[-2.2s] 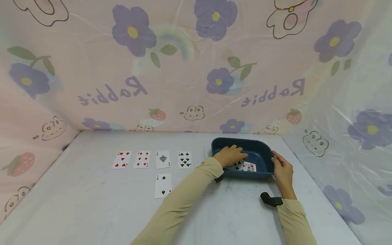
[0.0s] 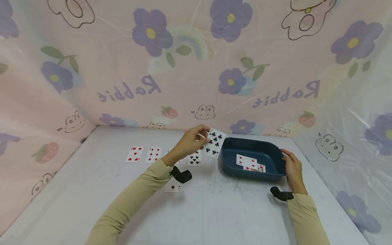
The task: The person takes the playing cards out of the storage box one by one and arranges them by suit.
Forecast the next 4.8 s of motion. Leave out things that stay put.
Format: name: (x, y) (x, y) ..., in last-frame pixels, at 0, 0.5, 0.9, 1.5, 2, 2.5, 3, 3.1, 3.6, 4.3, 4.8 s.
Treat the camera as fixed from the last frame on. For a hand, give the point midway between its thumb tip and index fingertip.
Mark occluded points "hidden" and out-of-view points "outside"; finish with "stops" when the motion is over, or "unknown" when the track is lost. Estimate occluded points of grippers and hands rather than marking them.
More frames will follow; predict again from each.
seven of clubs card: (214, 143) (198, 149) (197, 157) (195, 172) (198, 176) (200, 177) (201, 174) stops
left hand: (212, 137) (193, 146) (190, 156) (190, 171) (191, 178) (191, 176) (199, 162) (201, 159) (216, 150) (231, 148) (239, 153)

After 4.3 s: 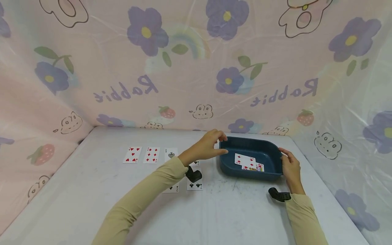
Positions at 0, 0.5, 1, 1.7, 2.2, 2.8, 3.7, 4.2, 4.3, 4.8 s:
four of diamonds card: (245, 161) (245, 161) (245, 161) (245, 161) (247, 162) (248, 162) (249, 156) (248, 153) (247, 152) (244, 148)
left hand: (229, 147) (237, 153) (247, 156) (246, 159) (245, 159) (245, 159) (246, 158) (245, 155) (244, 154) (241, 153)

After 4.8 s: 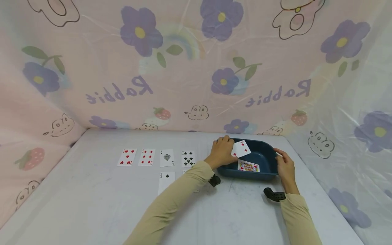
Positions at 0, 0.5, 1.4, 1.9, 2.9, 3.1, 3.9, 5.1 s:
four of diamonds card: (240, 149) (237, 147) (214, 149) (190, 152) (144, 164) (141, 170) (139, 181) (140, 181)
left hand: (237, 153) (234, 152) (211, 153) (188, 157) (142, 170) (138, 175) (136, 190) (143, 180)

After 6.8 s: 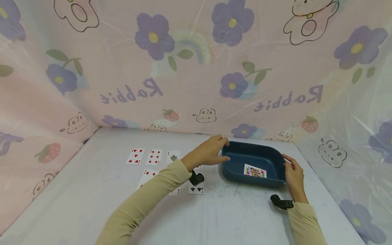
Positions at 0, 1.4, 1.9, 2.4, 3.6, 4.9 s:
king of hearts card: (255, 171) (255, 171) (255, 171) (256, 172) (256, 170) (252, 158)
left hand: (231, 154) (252, 162) (256, 167) (256, 170) (255, 168) (248, 156)

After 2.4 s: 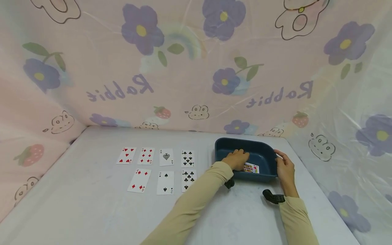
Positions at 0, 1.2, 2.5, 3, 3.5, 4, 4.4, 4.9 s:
king of hearts card: (249, 168) (248, 167) (244, 155) (241, 148) (233, 144) (216, 140) (198, 138) (179, 140)
left hand: (249, 166) (248, 164) (241, 152) (235, 147) (226, 145) (209, 141) (191, 140) (171, 142)

